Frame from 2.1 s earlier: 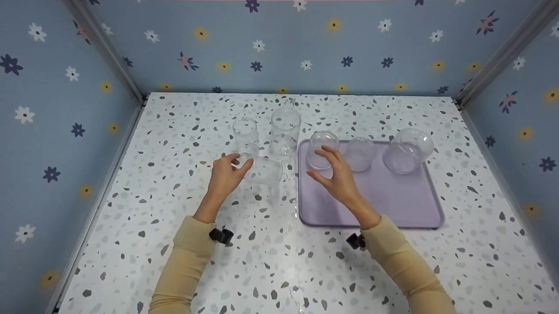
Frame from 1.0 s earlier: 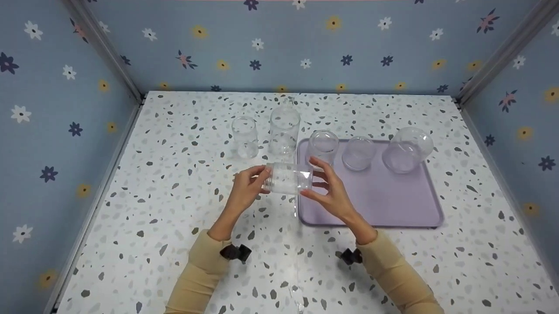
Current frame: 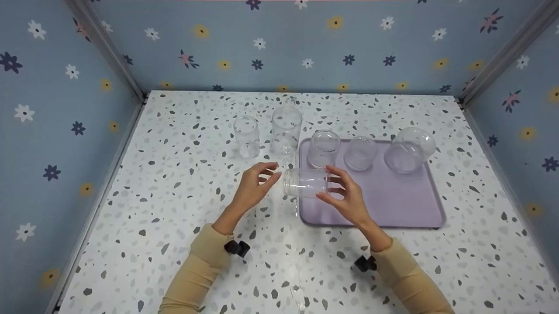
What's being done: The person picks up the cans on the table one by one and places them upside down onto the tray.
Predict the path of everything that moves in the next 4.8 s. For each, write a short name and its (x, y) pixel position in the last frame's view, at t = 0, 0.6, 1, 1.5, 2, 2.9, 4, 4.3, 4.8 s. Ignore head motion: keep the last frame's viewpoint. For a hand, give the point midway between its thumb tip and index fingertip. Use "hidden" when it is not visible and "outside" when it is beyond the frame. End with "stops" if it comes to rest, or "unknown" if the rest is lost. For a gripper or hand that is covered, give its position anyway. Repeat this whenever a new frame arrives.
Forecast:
short clear plastic can: (307, 182) (327, 187) (346, 191) (365, 194) (381, 196) (408, 195) (423, 196) stops
left hand: (273, 165) (256, 145) (252, 134) (251, 124) (249, 119) stops
right hand: (316, 177) (330, 180) (346, 180) (364, 181) (376, 181) (403, 182) (421, 182) stops

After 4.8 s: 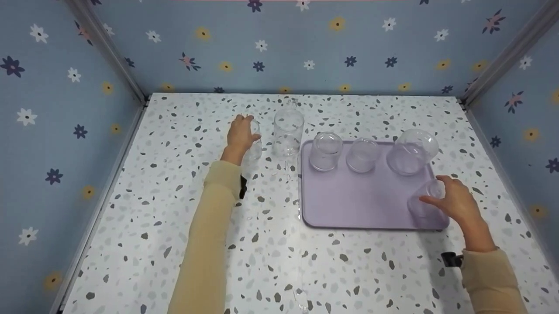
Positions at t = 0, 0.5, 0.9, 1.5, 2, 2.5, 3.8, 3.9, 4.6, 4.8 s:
slim clear plastic can: (251, 140) (250, 140) (249, 142) (252, 147) (258, 151) (270, 153) (292, 164) (293, 164) (307, 168) (311, 169)
left hand: (250, 122) (250, 123) (250, 125) (252, 127) (254, 133) (259, 138) (271, 147) (271, 148) (279, 151) (283, 153)
right hand: (422, 183) (419, 177) (412, 171) (400, 163) (388, 157) (382, 154) (346, 157) (344, 157) (334, 160) (331, 162)

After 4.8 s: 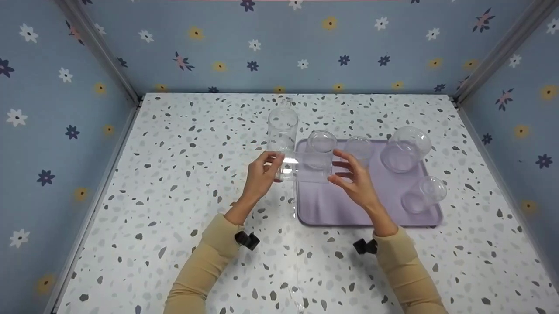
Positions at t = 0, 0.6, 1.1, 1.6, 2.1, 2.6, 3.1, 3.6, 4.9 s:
slim clear plastic can: (305, 167) (313, 168) (316, 169) (317, 170) (321, 175) (331, 182) (340, 187) (356, 192) (370, 192)
left hand: (276, 151) (285, 154) (286, 153) (283, 152) (280, 148) (273, 139) (271, 131) (271, 125) (277, 116)
right hand: (325, 160) (324, 162) (325, 164) (326, 166) (327, 168) (330, 173) (337, 176) (348, 182) (361, 185)

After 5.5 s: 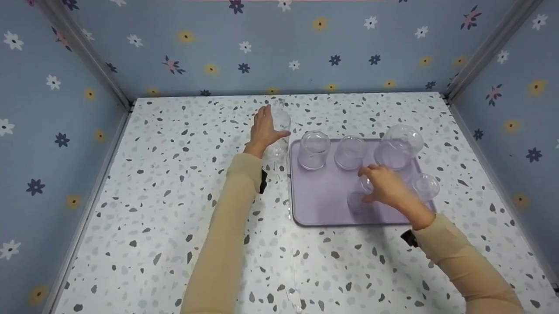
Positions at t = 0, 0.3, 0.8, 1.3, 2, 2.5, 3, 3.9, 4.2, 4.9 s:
large clear plastic can: (277, 135) (277, 135) (278, 135) (277, 134) (273, 135) (273, 137) (272, 142) (278, 151) (285, 155) (291, 161)
left hand: (273, 114) (276, 113) (278, 114) (275, 115) (271, 111) (273, 116) (271, 121) (269, 135) (269, 139) (263, 143)
right hand: (355, 185) (355, 185) (355, 185) (355, 185) (353, 182) (350, 176) (336, 164) (318, 154) (316, 154) (312, 158)

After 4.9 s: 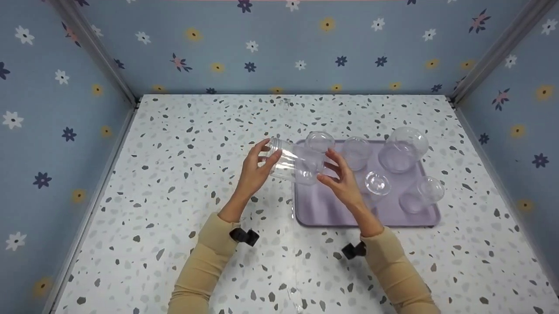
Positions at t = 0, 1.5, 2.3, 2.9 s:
large clear plastic can: (296, 160) (299, 170) (309, 178) (319, 184)
left hand: (268, 142) (267, 150) (261, 164) (256, 165)
right hand: (317, 158) (310, 164) (312, 167) (311, 172)

